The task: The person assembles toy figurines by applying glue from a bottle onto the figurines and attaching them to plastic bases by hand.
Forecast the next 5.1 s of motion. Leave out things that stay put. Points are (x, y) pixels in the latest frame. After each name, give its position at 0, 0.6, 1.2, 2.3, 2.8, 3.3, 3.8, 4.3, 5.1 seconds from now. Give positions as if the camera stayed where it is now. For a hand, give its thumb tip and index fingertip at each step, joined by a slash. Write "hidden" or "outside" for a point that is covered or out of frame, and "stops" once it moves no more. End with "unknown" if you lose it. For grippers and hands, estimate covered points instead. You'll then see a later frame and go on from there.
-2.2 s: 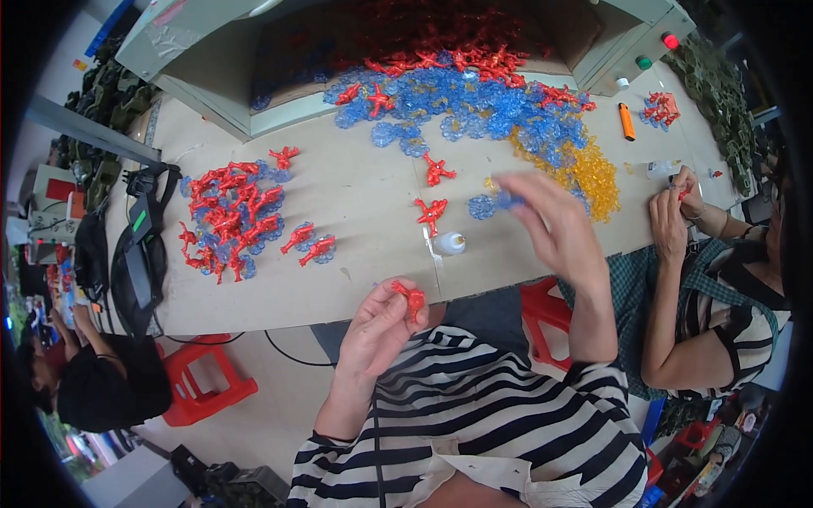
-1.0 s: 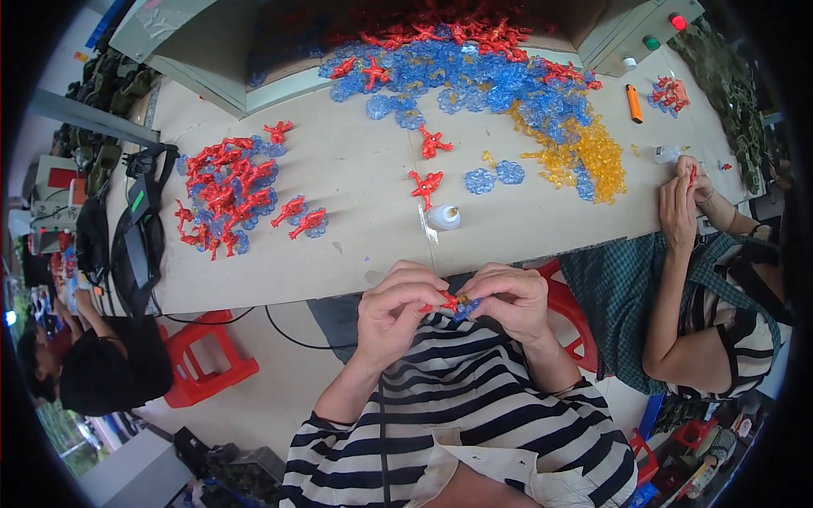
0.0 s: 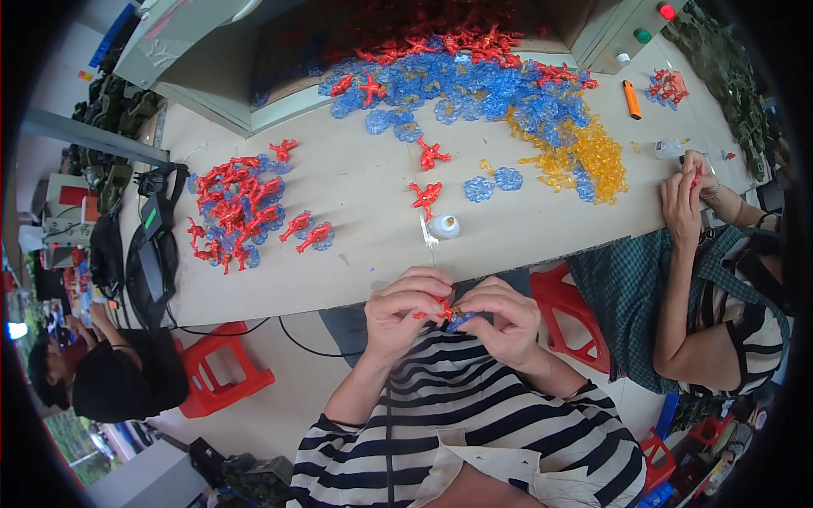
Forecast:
red toy figurine: (441, 310) (437, 308) (449, 305) (360, 210) stops
blue plastic base: (460, 320) (448, 333) (462, 327) hidden (364, 219) stops
red toy figurine: (426, 197) (426, 197) (426, 197) (436, 198) (427, 274) (421, 279) (424, 277) (427, 277) (417, 278)
white glue bottle with yellow nozzle: (443, 226) (443, 226) (443, 226) (462, 235) (509, 286) (496, 294) (498, 294) (498, 295) (440, 224)
left hand: (441, 312)/(441, 310) (438, 319)/(431, 323) (443, 314)/(451, 315) (434, 209)/(422, 189) (423, 277)/(431, 250) (411, 280)/(428, 249) (414, 281)/(428, 248) (417, 282)/(429, 247) (407, 287)/(417, 256)
right hand: (457, 325)/(462, 308) (451, 334)/(459, 319) (464, 323)/(467, 312) (465, 248)/(473, 222) (490, 301)/(501, 265) (475, 305)/(483, 270) (481, 303)/(487, 271) (479, 304)/(486, 275) (449, 234)/(447, 203)

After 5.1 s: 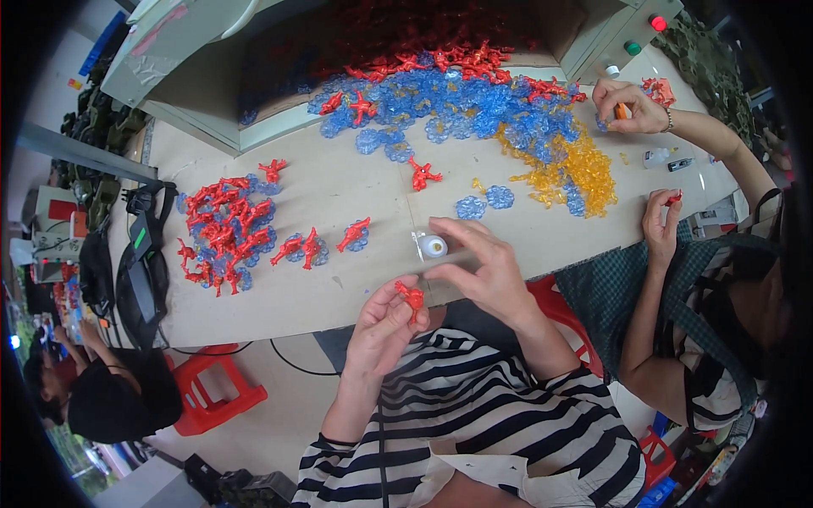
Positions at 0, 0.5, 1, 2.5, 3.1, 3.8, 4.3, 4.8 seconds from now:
red toy figurine: (412, 298) (412, 302) (443, 306) (446, 314) (444, 319) (436, 320) stops
blue plastic base: (438, 130) (457, 203) (473, 287) (469, 312) (465, 320) (457, 335) (454, 343) (454, 343)
left hand: (402, 308)/(411, 277) (403, 310)/(413, 282) (435, 310)/(444, 292) (444, 319)/(439, 314) (447, 323)/(437, 318) (442, 326)/(436, 321) (442, 338)/(444, 333) (439, 334)/(446, 332)
right hand: (443, 254)/(440, 223) (452, 150)/(449, 141) (466, 303)/(467, 266) (477, 309)/(468, 303) (469, 324)/(471, 306) (455, 337)/(456, 315) (456, 343)/(459, 327) (456, 339)/(456, 329)

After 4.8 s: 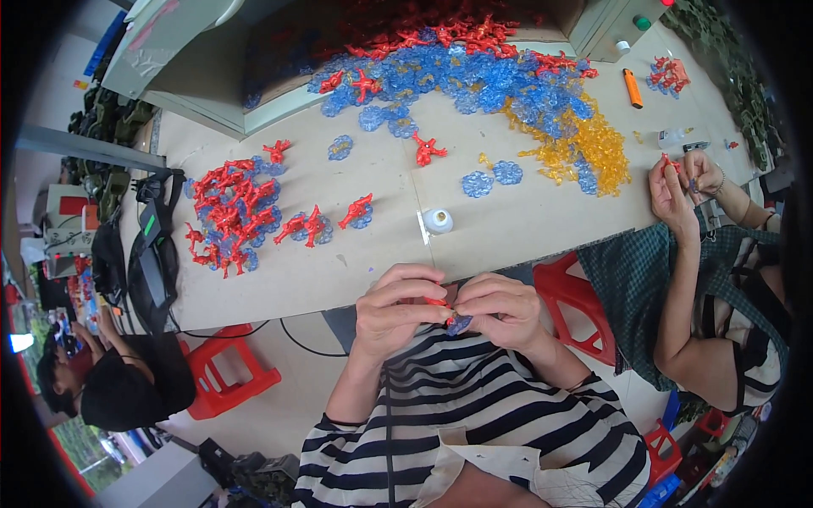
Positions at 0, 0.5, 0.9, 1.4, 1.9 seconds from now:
red toy figurine: (440, 305) (351, 266) (349, 255) (346, 240) (346, 240)
blue plastic base: (459, 324) (360, 258) (356, 253) (351, 246) (351, 246)
red toy figurine: (427, 150) (427, 150) (427, 150) (443, 191) (410, 290)
white glue bottle with yellow nozzle: (437, 221) (437, 221) (454, 216) (517, 233) (494, 296)
left hand: (443, 314)/(449, 312) (354, 276)/(353, 258) (391, 213)/(382, 186) (448, 193)/(449, 183) (389, 274)/(413, 281)
right hand: (461, 320)/(460, 309) (461, 278)/(467, 244) (448, 233)/(455, 202) (499, 241)/(513, 212) (473, 307)/(483, 274)

